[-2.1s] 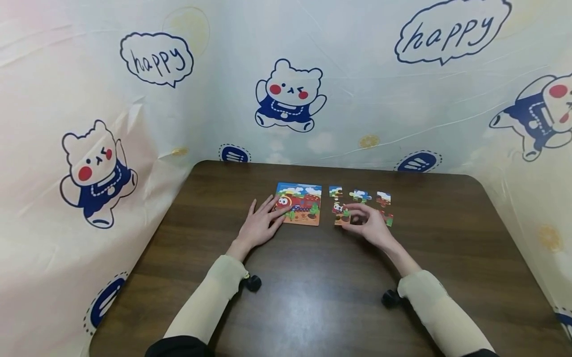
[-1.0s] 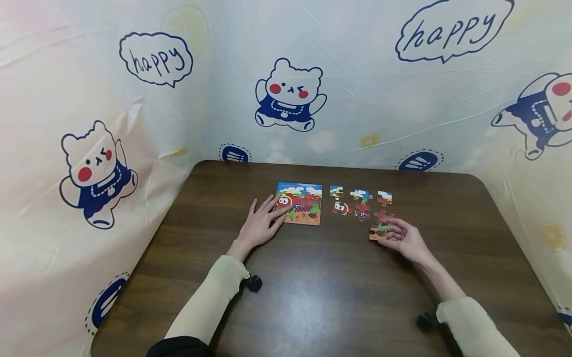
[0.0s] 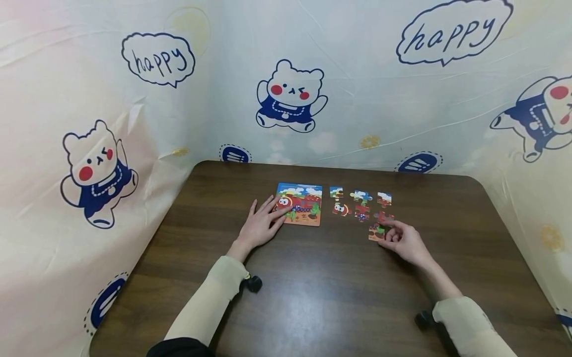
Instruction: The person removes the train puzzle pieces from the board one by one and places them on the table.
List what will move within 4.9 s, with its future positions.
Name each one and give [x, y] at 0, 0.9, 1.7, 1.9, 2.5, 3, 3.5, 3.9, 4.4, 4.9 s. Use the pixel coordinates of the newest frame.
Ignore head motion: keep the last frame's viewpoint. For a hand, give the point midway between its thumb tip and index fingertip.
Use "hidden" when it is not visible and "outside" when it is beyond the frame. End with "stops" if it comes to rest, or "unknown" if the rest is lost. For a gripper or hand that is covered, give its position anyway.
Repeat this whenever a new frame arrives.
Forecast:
right hand: [372, 232] [341, 218] [300, 203] [294, 204] [290, 209] [287, 214] [290, 216] [288, 215] [287, 218] [292, 212]

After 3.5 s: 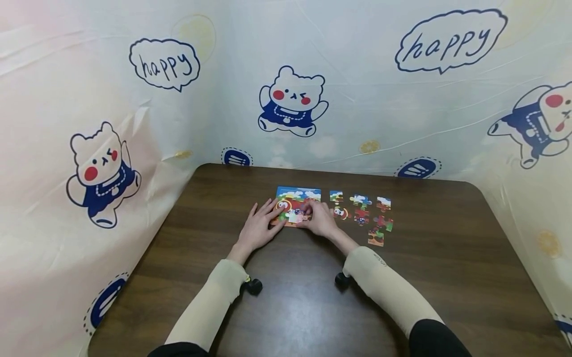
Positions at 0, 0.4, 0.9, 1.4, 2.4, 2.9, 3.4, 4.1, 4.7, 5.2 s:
orange edge puzzle piece with green tab: [296, 218] [296, 219] [297, 220] [300, 218] [333, 219] [348, 228] [357, 233] [358, 236] [355, 236] hidden
right hand: [290, 218] [288, 218] [288, 221] [293, 215] [327, 218] [342, 226] [351, 231] [354, 234] [347, 228] [325, 220]

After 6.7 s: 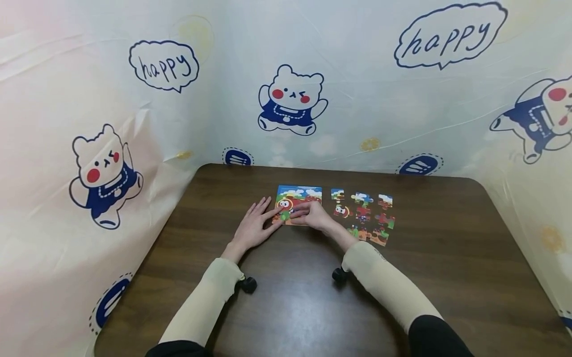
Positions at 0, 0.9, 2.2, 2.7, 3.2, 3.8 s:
orange corner puzzle piece with green cactus: [284, 217] [285, 219] [304, 218] [327, 227] [336, 231] [338, 231]
right hand: [283, 214] [281, 217] [300, 216] [323, 225] [332, 229] [335, 231]

